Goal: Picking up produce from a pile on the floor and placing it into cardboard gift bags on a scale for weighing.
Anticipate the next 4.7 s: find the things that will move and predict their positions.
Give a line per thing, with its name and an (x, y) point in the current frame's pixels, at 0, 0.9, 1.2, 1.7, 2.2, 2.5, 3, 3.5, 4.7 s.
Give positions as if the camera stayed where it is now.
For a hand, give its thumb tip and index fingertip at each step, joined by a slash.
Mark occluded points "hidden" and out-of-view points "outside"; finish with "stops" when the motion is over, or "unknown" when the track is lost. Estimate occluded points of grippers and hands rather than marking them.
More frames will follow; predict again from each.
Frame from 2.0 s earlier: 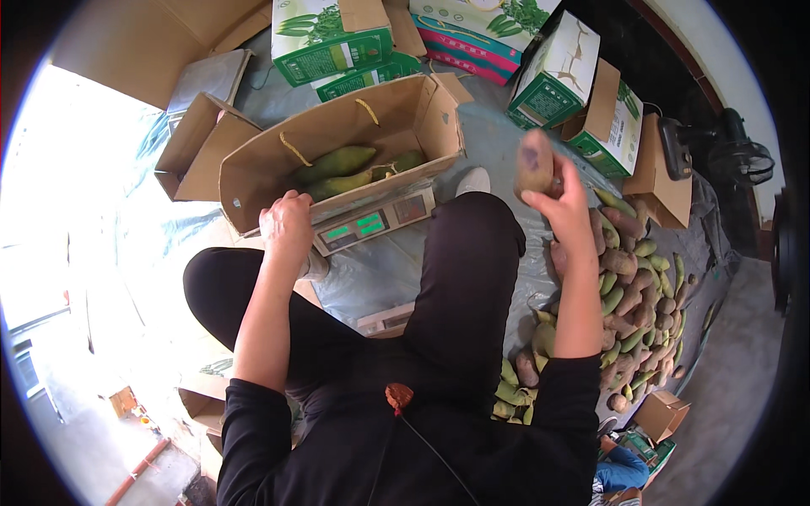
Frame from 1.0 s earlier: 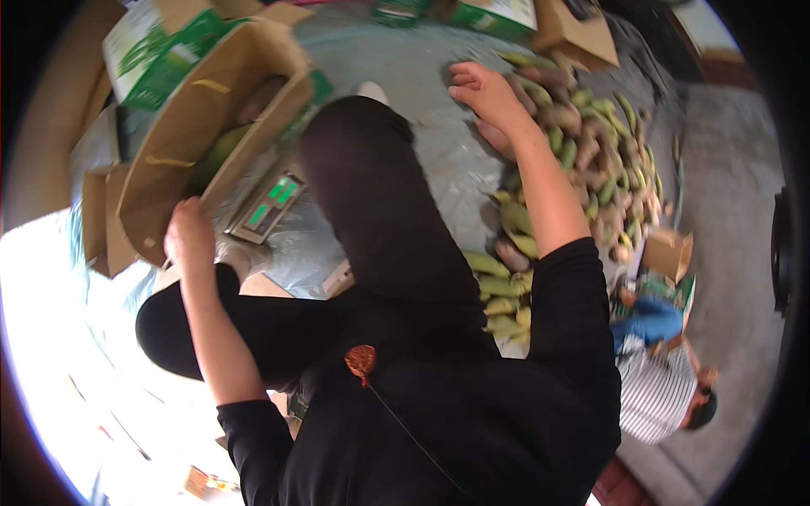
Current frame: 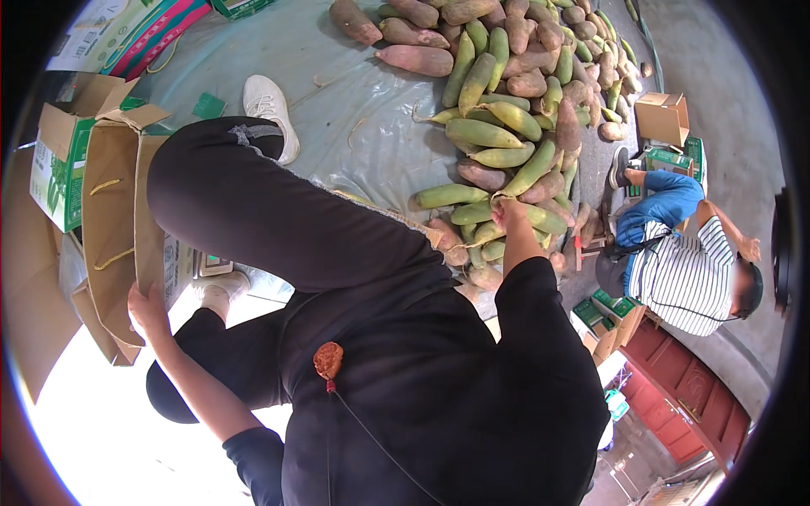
green radish with a long root: hidden (501, 112) outside (116, 113) (150, 174) (155, 234) stops
left hand: (152, 285)/(145, 278) (166, 285)/(159, 279) (171, 289)/(167, 282) (171, 286)/(167, 278) (169, 287)/(166, 278) (165, 288)/(163, 280) (158, 287)/(151, 281) (153, 296)/(145, 290) (160, 290)/(149, 283)
right hand: (498, 197)/(497, 197) (492, 96)/(486, 99) outside unknown

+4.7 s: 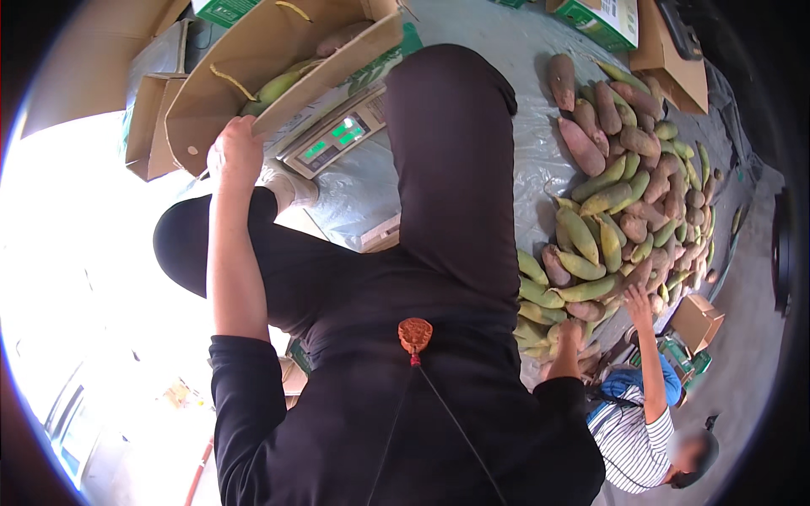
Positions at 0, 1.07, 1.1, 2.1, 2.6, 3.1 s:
plump green radish: hidden outside outside (324, 52) stops
left hand: (262, 137)/(254, 122) (271, 137)/(270, 130) (271, 136)/(270, 129) (265, 117)/(262, 93) (198, 497)/(149, 505) unknown

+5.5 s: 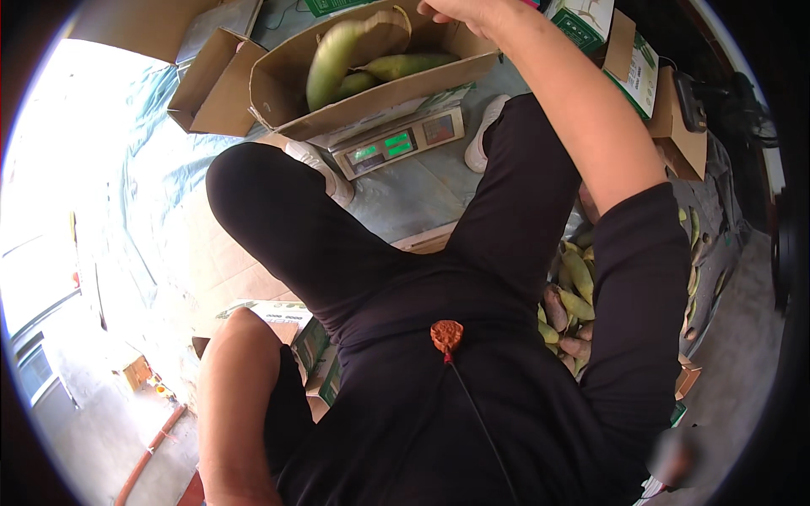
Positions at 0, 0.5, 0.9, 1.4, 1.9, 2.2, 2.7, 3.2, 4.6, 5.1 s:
slender green radish: (330, 61) hidden hidden hidden (370, 102) stops
cardboard gift box with rope handles: (370, 73) (370, 73) (370, 73) (370, 73) (377, 70) (383, 71) (394, 74) (381, 61) (234, 267) (225, 279)
right hand: outside (600, 127)/(596, 122) (548, 241)/(544, 240) (548, 225)/(545, 222) (564, 86)/(557, 82) (509, 23)/(502, 29) (498, 23)/(492, 25) (487, 3)/(483, 7) (250, 239)/(259, 236) (216, 158)/(220, 160)

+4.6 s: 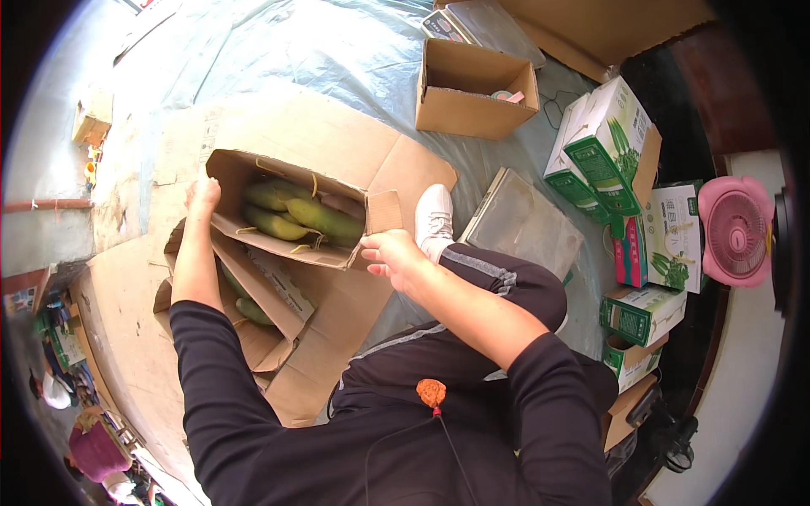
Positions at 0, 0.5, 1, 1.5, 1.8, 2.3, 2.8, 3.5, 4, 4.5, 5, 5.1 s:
cardboard gift box with rope handles: (291, 211) (281, 213) (282, 226) (350, 277) stops
green and white gift box with lid flap: (643, 314) (643, 314) (643, 314) (643, 314) (643, 314) (643, 314) (651, 316) (616, 350) (622, 357) (612, 353) (605, 372) (608, 369)
left hand: (215, 182)/(205, 172) (308, 280)/(317, 266) (254, 281)/(261, 283) (274, 223)/(275, 216) (413, 191)/(420, 187) (549, 231)/(553, 227) (555, 232)/(560, 227) (542, 230)/(550, 225) (561, 239)/(567, 236) (572, 262)/(578, 258) (573, 270)/(581, 263) (573, 270)/(580, 264)
right hand: (365, 240)/(367, 241) (488, 212)/(472, 200) (597, 258)/(588, 247) (620, 299)/(614, 291) (618, 334)/(615, 329) (611, 345)/(618, 346) (617, 327)/(640, 329) (588, 361)/(597, 379) (624, 366)/(644, 369) (647, 320)/(648, 317) (631, 390)/(637, 386) (632, 399)/(636, 396)

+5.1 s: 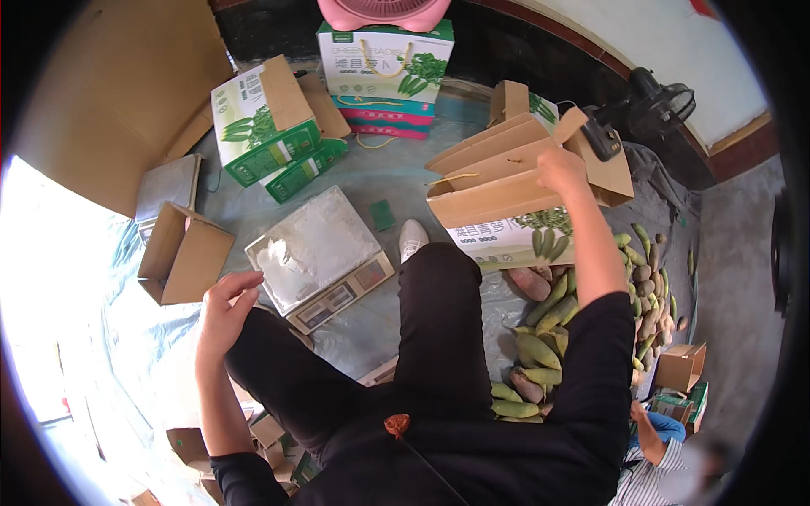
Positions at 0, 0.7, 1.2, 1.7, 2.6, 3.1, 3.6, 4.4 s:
green and white gift box with lid flap: (504, 196) (315, 188) (300, 233) (303, 240) stops
green radish: hidden hidden hidden hidden hidden (503, 361) (542, 272) (308, 246)
left hand: (253, 294)/(258, 278) (268, 276)/(254, 230) (283, 282)/(279, 273) (280, 286)/(276, 274) (276, 292)/(269, 279) (286, 297)/(287, 286) (287, 292)/(292, 282) (291, 294)/(295, 284)
right hand: (550, 179)/(549, 171) (409, 172)/(413, 164) (455, 189)/(450, 178) (517, 313)/(518, 312) (472, 386)/(469, 380) (499, 368)/(506, 353) (545, 282)/(561, 264) (345, 232)/(344, 197)

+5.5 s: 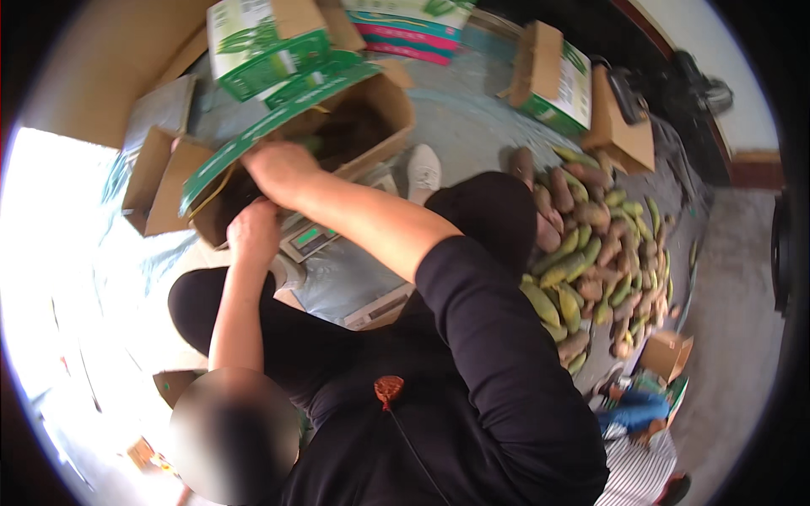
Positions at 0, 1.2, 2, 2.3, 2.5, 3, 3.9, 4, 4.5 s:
pale green radish: (545, 330) (545, 330) (541, 326) (544, 286) (562, 218) (399, 99) (316, 150) (316, 150) hidden
left hand: (271, 219)/(274, 214) (262, 216)/(257, 204) (273, 222)/(271, 210) (273, 225)/(280, 212) (277, 225)/(285, 214) (279, 224)/(285, 215) (280, 225)/(281, 214) (279, 219)/(279, 210) (282, 212)/(275, 196)
right hand: (259, 172)/(255, 163) (513, 321)/(517, 317) (531, 317)/(533, 320) (574, 283)/(570, 284) (598, 228)/(595, 232) (487, 50)/(474, 55) (350, 116)/(345, 108) (419, 98)/(407, 92) (531, 278)/(528, 276)

